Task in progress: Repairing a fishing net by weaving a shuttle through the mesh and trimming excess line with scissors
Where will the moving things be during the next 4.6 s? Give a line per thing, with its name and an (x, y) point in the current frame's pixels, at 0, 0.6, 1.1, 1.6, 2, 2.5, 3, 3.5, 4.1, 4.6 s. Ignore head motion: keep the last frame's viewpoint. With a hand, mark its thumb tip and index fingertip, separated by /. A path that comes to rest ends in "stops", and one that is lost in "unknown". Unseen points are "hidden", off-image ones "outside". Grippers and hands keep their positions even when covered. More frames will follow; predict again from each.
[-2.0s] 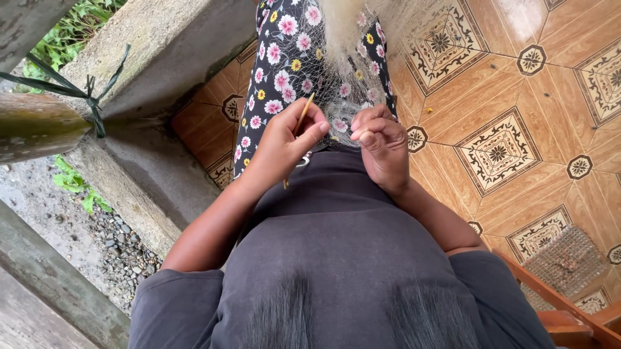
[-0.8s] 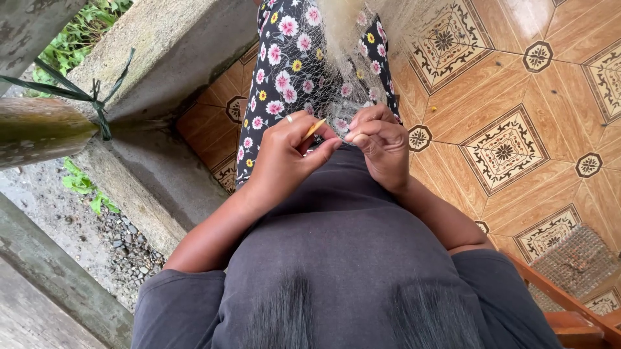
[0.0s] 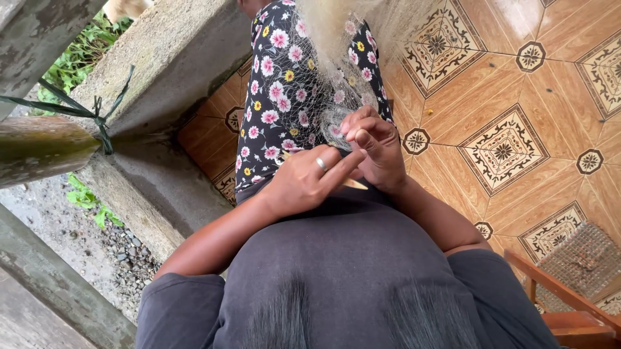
yellow netting shuttle: (325, 173) (309, 178) (341, 191) (353, 207) (353, 217) (352, 221) (272, 152) (279, 165) (274, 158) (291, 156)
left hand: (352, 171)/(363, 154) (339, 180)/(336, 138) (358, 188)/(354, 190) (371, 205)/(378, 206) (385, 221)/(385, 224) (388, 232)/(387, 227) (304, 161)/(292, 115) (300, 165)/(319, 150) (309, 149)/(303, 154) (317, 151)/(321, 150)
right hand: (357, 133)/(348, 140) (356, 131)/(350, 136) (356, 134)/(348, 137) (355, 132)/(347, 134) (350, 132)/(343, 134) (349, 136)/(341, 137) (357, 142)/(346, 144) (345, 153)/(337, 149) (339, 157)/(337, 156) (338, 157)/(337, 152)

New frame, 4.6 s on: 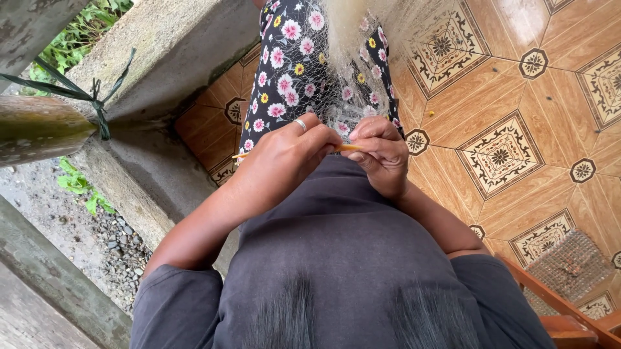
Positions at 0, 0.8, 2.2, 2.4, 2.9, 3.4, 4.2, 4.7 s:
yellow netting shuttle: (303, 150) (346, 146) (305, 190) (313, 191) (302, 187) (306, 181) (302, 175) (302, 171)
translucent white fishing net: (353, 58) (358, 36) (353, 53) (349, 53) (350, 48) (348, 54) stops
left hand: (330, 147)/(334, 146) (378, 142)/(383, 132) (330, 188)/(317, 192) (347, 195)/(339, 194) (334, 178)/(344, 153) (334, 169)/(327, 172) (340, 165)/(332, 170) (339, 162)/(329, 169)
right hand: (349, 154)/(347, 149) (347, 143)/(347, 145) (335, 137)/(332, 134) (338, 137)/(335, 133) (343, 136)/(339, 132) (342, 143)/(336, 138) (344, 148)/(341, 147) (338, 156)/(341, 146)

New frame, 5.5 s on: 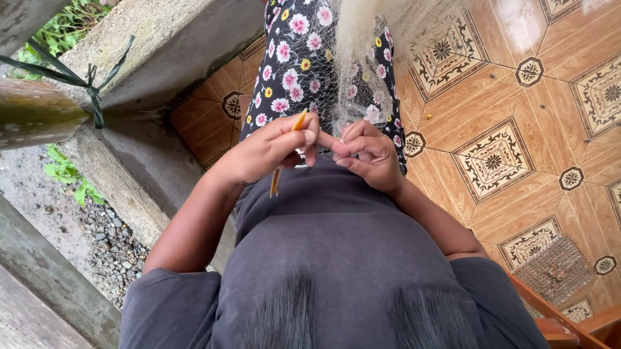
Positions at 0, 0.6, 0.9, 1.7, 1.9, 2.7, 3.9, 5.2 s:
yellow netting shuttle: (286, 150) (283, 145) (282, 141) (317, 119) (318, 141) (301, 116) (263, 129) (295, 101)
translucent white fishing net: (359, 56) (359, 57) (359, 57) (364, 58) (362, 56) (362, 33) (355, 41) (367, 34)
left hand: (317, 132)/(311, 148) (311, 122)/(299, 134) (310, 118)/(298, 131) (343, 92)/(338, 108) (350, 138)/(350, 135) (338, 109)/(331, 110) (294, 119)/(299, 124) (322, 79)/(326, 91)
right hand: (336, 161)/(336, 151) (340, 159)/(343, 155) (340, 160)/(341, 157) (336, 162)/(335, 159) (350, 138)/(354, 135) (349, 137)/(352, 129) (359, 137)/(339, 103) (393, 101)/(384, 123)

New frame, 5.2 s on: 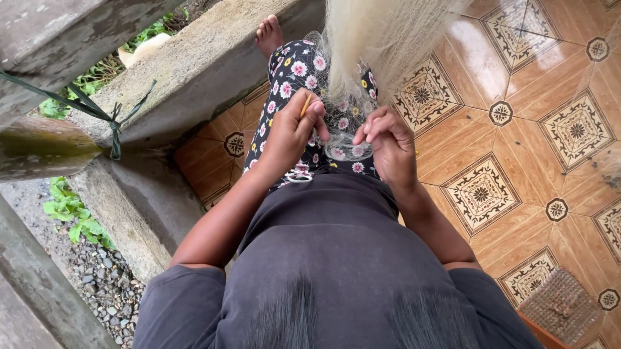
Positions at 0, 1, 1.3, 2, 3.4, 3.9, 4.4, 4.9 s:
yellow netting shuttle: (298, 121) (291, 122) (290, 121) (292, 130) (286, 155) (298, 186) (307, 182) (309, 179)
left hand: (320, 103)/(323, 113) (314, 107)/(317, 114) (313, 106)/(315, 113) (317, 117)/(319, 124) (323, 151)/(314, 135) (333, 189)/(327, 189) (349, 187)/(351, 194) (348, 176)/(349, 184)
right hand: (379, 121)/(372, 139) (382, 117)/(381, 124) (377, 123)/(378, 123) (362, 127)/(345, 130) (358, 144)/(352, 137) (359, 139)/(358, 136) (356, 146)/(355, 144) (361, 154)/(359, 154)

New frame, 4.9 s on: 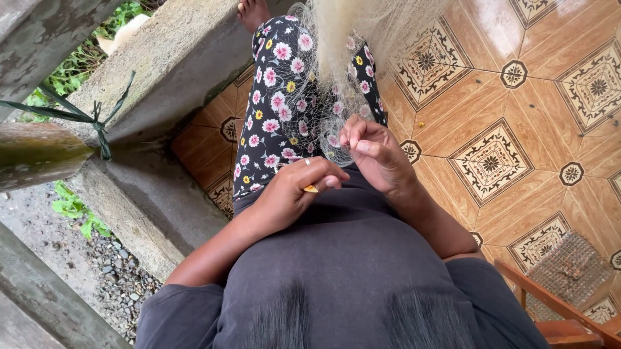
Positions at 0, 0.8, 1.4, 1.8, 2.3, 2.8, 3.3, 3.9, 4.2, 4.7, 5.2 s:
yellow netting shuttle: (296, 183) (292, 166) (297, 168) (306, 172) (307, 174) (306, 174) (286, 176) (274, 176) (270, 156) (289, 138) (267, 141)
translucent white fishing net: (343, 60) (337, 73) (339, 70) (340, 65) (342, 61) (342, 61) (342, 63) (345, 55) (344, 55) (344, 61) (338, 65)
left hand: (339, 178)/(341, 185) (325, 150)/(312, 147) (330, 151)/(316, 160) (338, 160)/(324, 164) (343, 166)/(329, 166) (342, 163)/(326, 169) (316, 159)/(327, 153) (294, 169)/(307, 165) (298, 149)/(297, 134) (319, 135)/(316, 134) (291, 125)/(286, 127)
right hand: (354, 147)/(352, 147) (339, 143)/(339, 145) (341, 145)/(340, 147) (345, 146)/(342, 147) (341, 148)/(342, 147) (343, 149)/(345, 149) (348, 146)/(351, 144) (349, 134)/(345, 128) (358, 133)/(358, 132) (356, 138)/(359, 136) (355, 129)/(355, 122)

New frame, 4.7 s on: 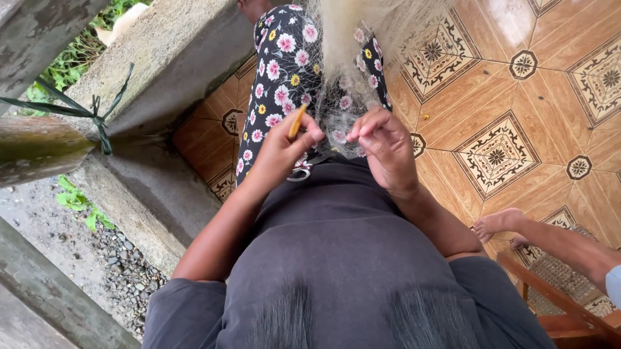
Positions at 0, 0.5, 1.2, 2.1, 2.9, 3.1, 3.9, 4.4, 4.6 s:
yellow netting shuttle: (291, 136) (268, 140) (278, 141) (283, 148) (266, 136) (236, 127) (301, 192) stops
translucent white fishing net: (348, 56) (342, 61) (341, 65) (342, 68) (347, 66) (348, 66) (345, 67) stops
left hand: (322, 133)/(319, 132) (293, 124)/(288, 125) (307, 130)/(297, 129) (313, 140)/(305, 138) (300, 126)/(292, 116) (268, 127)/(253, 100) (317, 182)/(317, 159) (317, 182)/(312, 166) (317, 181)/(311, 164)
right hand: (360, 137)/(364, 134) (360, 128)/(360, 120) (370, 127)/(390, 121) (366, 142)/(343, 131) (357, 149)/(354, 149) (359, 146)/(356, 146) (343, 138)/(339, 133) (339, 141)/(334, 136) (338, 142)/(334, 137)

